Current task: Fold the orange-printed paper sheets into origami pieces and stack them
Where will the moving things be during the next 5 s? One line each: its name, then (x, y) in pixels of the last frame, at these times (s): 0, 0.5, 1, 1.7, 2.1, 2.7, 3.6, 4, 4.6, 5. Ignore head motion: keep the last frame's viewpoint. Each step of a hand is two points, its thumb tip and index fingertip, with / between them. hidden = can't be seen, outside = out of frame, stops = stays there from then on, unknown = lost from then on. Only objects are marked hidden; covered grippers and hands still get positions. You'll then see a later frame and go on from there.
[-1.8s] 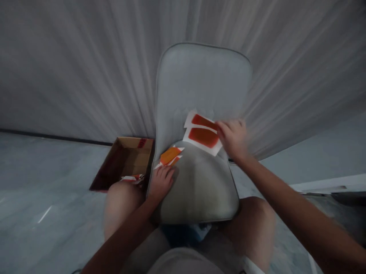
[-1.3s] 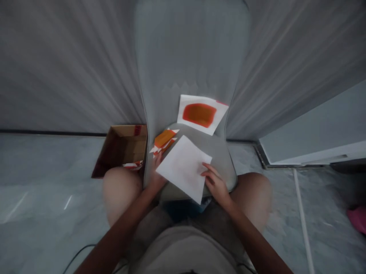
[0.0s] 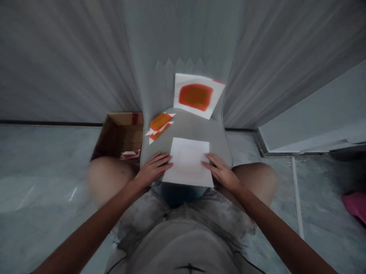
white paper sheet with orange print: (189, 162) (189, 161) (191, 150) stops
left hand: (167, 168)/(174, 165) (168, 167)/(175, 164) (175, 150)/(174, 141) (183, 158)/(187, 149) (183, 157)/(186, 149) (183, 156)/(185, 147) (183, 156)/(185, 145) (183, 156)/(184, 143) (179, 157)/(181, 144) (179, 157)/(180, 144)
right hand: (211, 169)/(202, 164) (210, 169)/(203, 165) (208, 155)/(210, 157) (198, 156)/(197, 149) (199, 157)/(200, 150) (199, 157)/(200, 150) (200, 157)/(201, 148) (200, 157)/(200, 148) (202, 160)/(206, 148) (178, 168)/(182, 152)

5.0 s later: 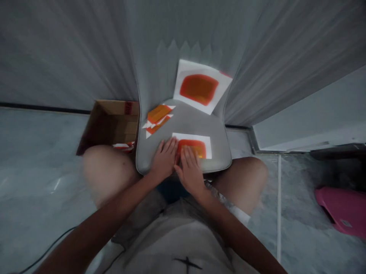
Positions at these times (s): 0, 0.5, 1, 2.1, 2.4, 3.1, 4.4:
white paper sheet with orange print: (192, 147) (193, 147) (192, 146) (191, 142) (191, 140) stops
left hand: (178, 153)/(180, 139) (179, 153)/(181, 139) (183, 170)/(186, 154) (183, 150)/(183, 150) (179, 143)/(185, 139) (187, 150)/(190, 141) (186, 150)/(190, 140)
right hand: (178, 165)/(183, 149) (200, 167)/(207, 154) (202, 166)/(208, 154) (205, 149)/(202, 149) (201, 135)/(200, 138) (195, 143)/(194, 137) (194, 144)/(195, 135)

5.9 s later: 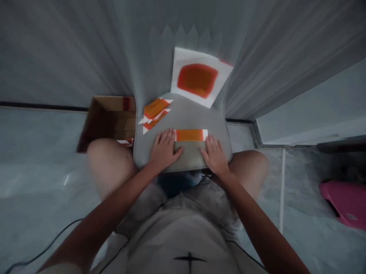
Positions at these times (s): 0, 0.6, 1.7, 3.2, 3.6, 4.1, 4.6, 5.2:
white paper sheet with orange print: (189, 135) (190, 134) (181, 136) (188, 144) stops
left hand: (181, 147)/(175, 130) (186, 151)/(183, 136) (165, 148)/(160, 133) (181, 159)/(185, 149) (181, 161)/(182, 147) stops
right hand: (202, 149)/(207, 137) (201, 148)/(206, 135) (193, 139)/(191, 139) (190, 160)/(189, 147) (190, 160)/(190, 146) (190, 159)/(190, 145) (190, 157)/(190, 145) (191, 156)/(192, 144)

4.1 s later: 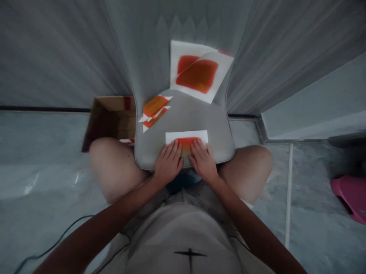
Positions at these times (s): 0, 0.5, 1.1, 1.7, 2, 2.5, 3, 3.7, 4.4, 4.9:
white paper sheet with orange print: (186, 142) (186, 141) (186, 141) (186, 136) stops
left hand: (182, 158)/(182, 143) (181, 158)/(182, 144) (181, 158)/(181, 143) (181, 155)/(185, 141) (181, 154)/(183, 141) (181, 154)/(182, 139) (182, 154)/(182, 139) (179, 157)/(177, 139) (180, 156)/(177, 137) (206, 160)/(204, 141)
right hand: (191, 156)/(190, 142) (191, 154)/(190, 142) (191, 153)/(192, 141) (191, 149)/(193, 136) (191, 149)/(194, 135) (192, 146)/(192, 136) (193, 146)/(193, 134) (179, 153)/(185, 134) (198, 151)/(204, 136) (200, 150)/(203, 136)

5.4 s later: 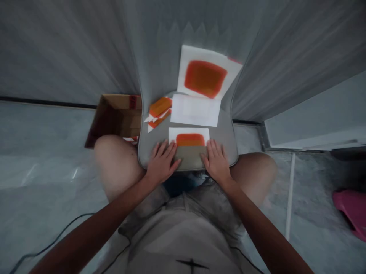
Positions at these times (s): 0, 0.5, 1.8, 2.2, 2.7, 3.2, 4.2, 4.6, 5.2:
white paper sheet with orange print: (189, 138) (189, 138) (188, 147) (195, 146) (194, 146) (196, 145) (188, 144) (191, 147) (188, 149)
left hand: (180, 159)/(180, 142) (178, 158)/(175, 142) (188, 155)/(182, 141) (192, 151)/(192, 137) (191, 151)/(193, 137) (191, 150)/(190, 137) (190, 150)/(192, 134) (192, 160)/(194, 137) (191, 149)/(189, 130)
right hand: (203, 154)/(208, 140) (203, 154)/(208, 139) (196, 144)/(197, 141) (202, 146)/(204, 140) (200, 147)/(203, 138) unknown

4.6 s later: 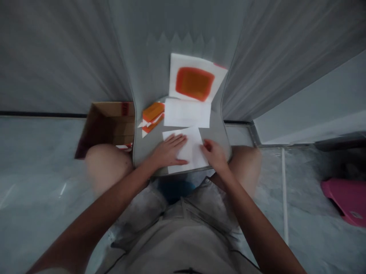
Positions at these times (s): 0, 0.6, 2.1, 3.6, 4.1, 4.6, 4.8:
white paper sheet with orange print: (185, 150) (183, 152) (174, 142) (176, 142) (175, 140) (176, 144) (176, 144)
left hand: (188, 162)/(188, 139) (186, 152)/(183, 133) (177, 146)/(182, 137) (181, 154)/(184, 142) (184, 150)/(190, 142) (187, 145)/(190, 134) (189, 144)/(190, 132)
right hand: (201, 145)/(201, 141) (196, 137)/(184, 139) (181, 145)/(180, 138) (186, 158)/(183, 147) (188, 159)/(183, 150) (184, 162)/(182, 150) (182, 166)/(182, 151)

